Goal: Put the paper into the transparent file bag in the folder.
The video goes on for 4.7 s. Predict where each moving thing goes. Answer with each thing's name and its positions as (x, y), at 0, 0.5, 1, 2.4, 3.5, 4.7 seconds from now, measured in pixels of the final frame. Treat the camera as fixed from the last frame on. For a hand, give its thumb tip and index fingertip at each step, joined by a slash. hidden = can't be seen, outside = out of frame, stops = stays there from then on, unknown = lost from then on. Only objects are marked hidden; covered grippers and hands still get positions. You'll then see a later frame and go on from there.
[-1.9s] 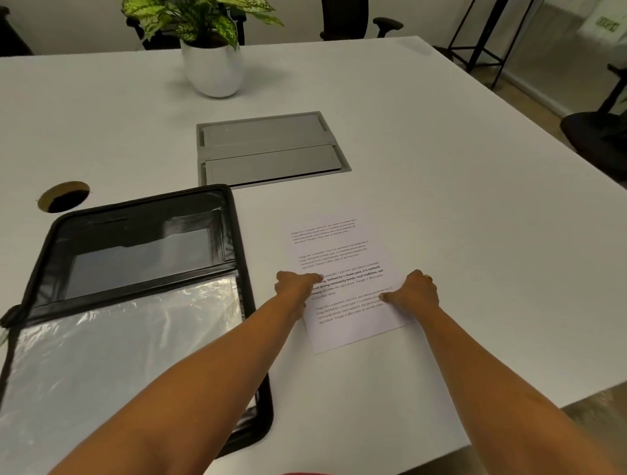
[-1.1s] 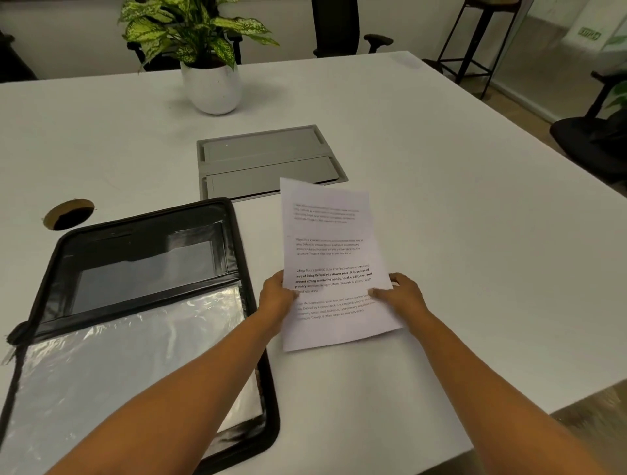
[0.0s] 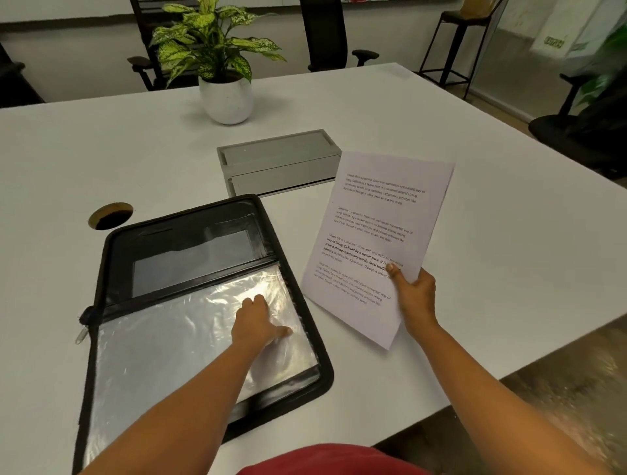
printed white paper: (374, 243) (369, 245) (351, 252) (346, 249) (339, 264) (337, 274)
left hand: (291, 327)/(266, 308) (265, 320)/(265, 311) (259, 312)/(277, 292) (287, 319)/(291, 313) (297, 341)/(298, 340) (302, 341)/(306, 336)
right hand: (389, 263)/(392, 257) (384, 266)/(388, 261) (368, 266)/(370, 260) (361, 260)/(362, 255) (344, 283)/(347, 279) (339, 289)/(344, 284)

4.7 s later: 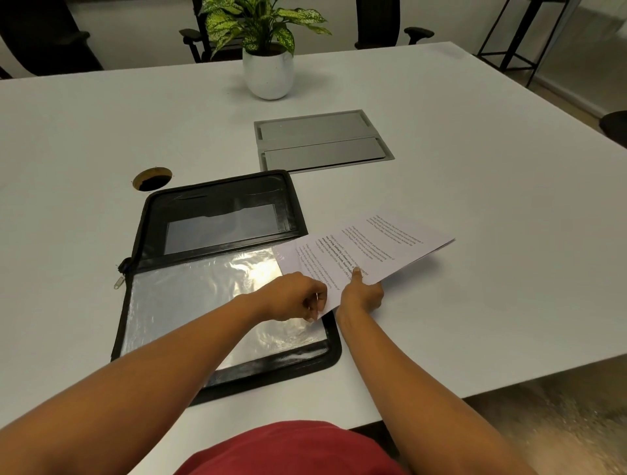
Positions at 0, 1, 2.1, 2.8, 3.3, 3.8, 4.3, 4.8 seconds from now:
printed white paper: (357, 255) (348, 265) (307, 285) (259, 294) (217, 309) (208, 309) (216, 308) (217, 309)
left hand: (314, 314)/(319, 309) (315, 314)/(317, 310) (297, 322)/(279, 278) (298, 322)/(280, 279) (299, 324)/(282, 280) (300, 324)/(283, 281) (225, 313)/(204, 284) (179, 322)/(155, 302)
right hand: (357, 269)/(363, 265) (345, 288)/(352, 281) (359, 301)/(360, 294) (341, 298)/(339, 291) (302, 296)/(303, 305) (297, 302)/(298, 307) (313, 304)/(310, 305) (309, 313)/(328, 298)

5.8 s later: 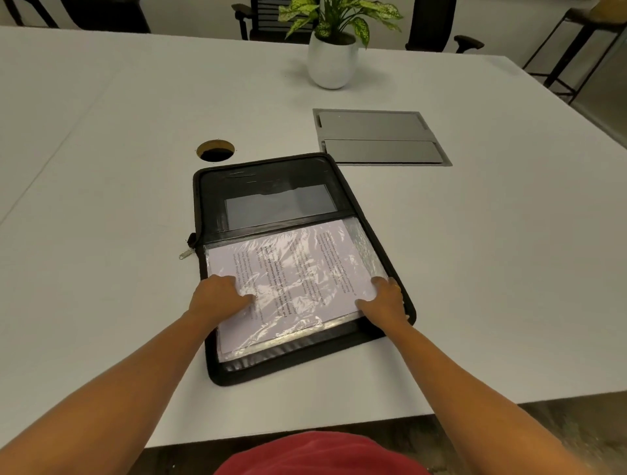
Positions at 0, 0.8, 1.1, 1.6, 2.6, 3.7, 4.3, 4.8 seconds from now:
printed white paper: (290, 284) (310, 276) (312, 273) (319, 270) (334, 257) (339, 253) stops
left hand: (255, 291)/(236, 288) (252, 271)/(233, 249) (249, 272)/(226, 248) (260, 280)/(235, 256) (274, 279)/(253, 255) (280, 300)/(258, 274) (232, 297)/(205, 278) (168, 281)/(143, 295)
right hand: (357, 301)/(372, 278) (364, 288)/(394, 266) (330, 306)/(369, 286) (348, 281)/(383, 262) (363, 280)/(387, 261) (399, 265)/(394, 269) (405, 276)/(402, 265) (400, 281)/(401, 270)

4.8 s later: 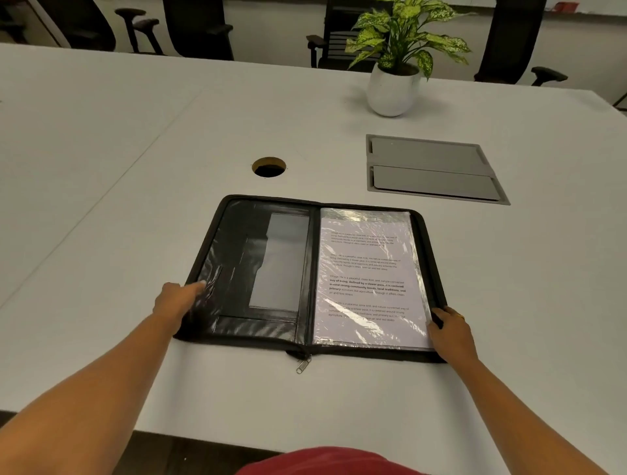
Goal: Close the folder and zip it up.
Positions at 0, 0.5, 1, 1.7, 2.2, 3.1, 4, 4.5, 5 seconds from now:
black zip folder with blue stripe: (313, 276) (315, 269) (369, 275) (382, 280) stops
left hand: (206, 282)/(184, 291) (210, 195)/(218, 208) (352, 263)/(349, 260) (322, 351)/(313, 326) (308, 355)/(307, 345) (308, 359)/(309, 360) (302, 353)/(303, 351) (301, 346)/(304, 338) (350, 359)/(353, 314)
right hand: (432, 321)/(434, 308) (342, 275)/(350, 261) (387, 245)/(404, 225) (411, 338)/(438, 317) (390, 354)/(418, 317) (309, 369)/(316, 362) (358, 355)/(361, 372) (403, 364)/(406, 388) (405, 364)/(414, 393)

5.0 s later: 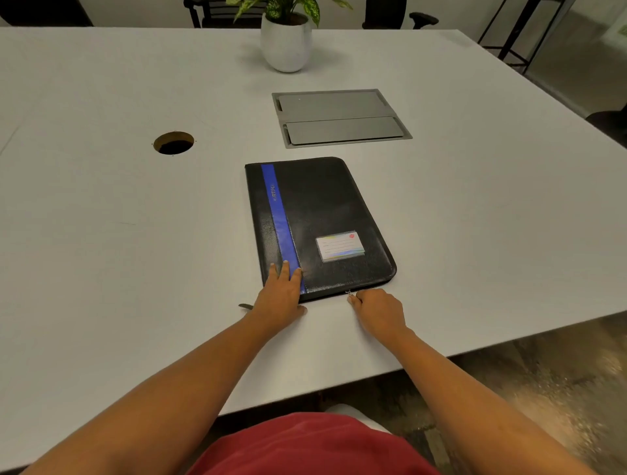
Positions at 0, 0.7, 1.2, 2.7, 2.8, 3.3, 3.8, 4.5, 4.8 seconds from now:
left hand: (304, 305)/(297, 265) (300, 300)/(294, 269) (297, 299)/(293, 268) (362, 246)/(344, 223) (362, 246)/(344, 222) (362, 247)/(345, 225) (359, 252)/(340, 240) (351, 206)/(340, 190) (351, 207)/(341, 190)
right hand: (353, 293)/(365, 313) (394, 278)/(404, 297) (398, 265)/(401, 275) (373, 236)/(373, 238) (373, 233)/(372, 235) (368, 222)/(367, 224) (363, 211)/(363, 212) stops

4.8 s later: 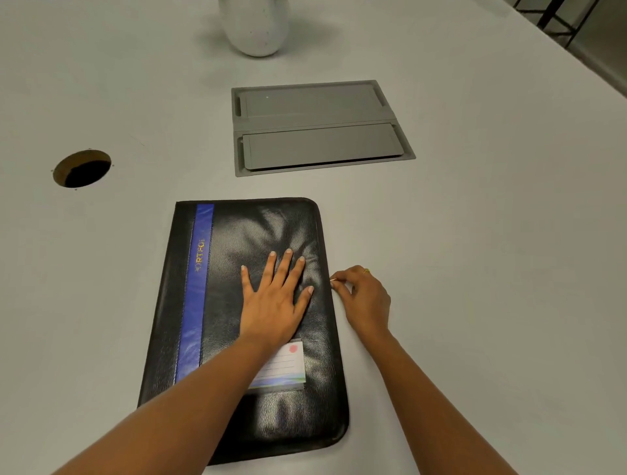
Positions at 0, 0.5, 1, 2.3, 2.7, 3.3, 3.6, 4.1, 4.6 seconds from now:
right hand: (331, 279)/(330, 278) (334, 279)/(332, 280) (334, 280)/(334, 288) (334, 271)/(333, 277) (333, 270)/(334, 278) (333, 267)/(335, 275) (334, 269)/(332, 273) (332, 267)/(328, 267) (332, 264)/(328, 262)

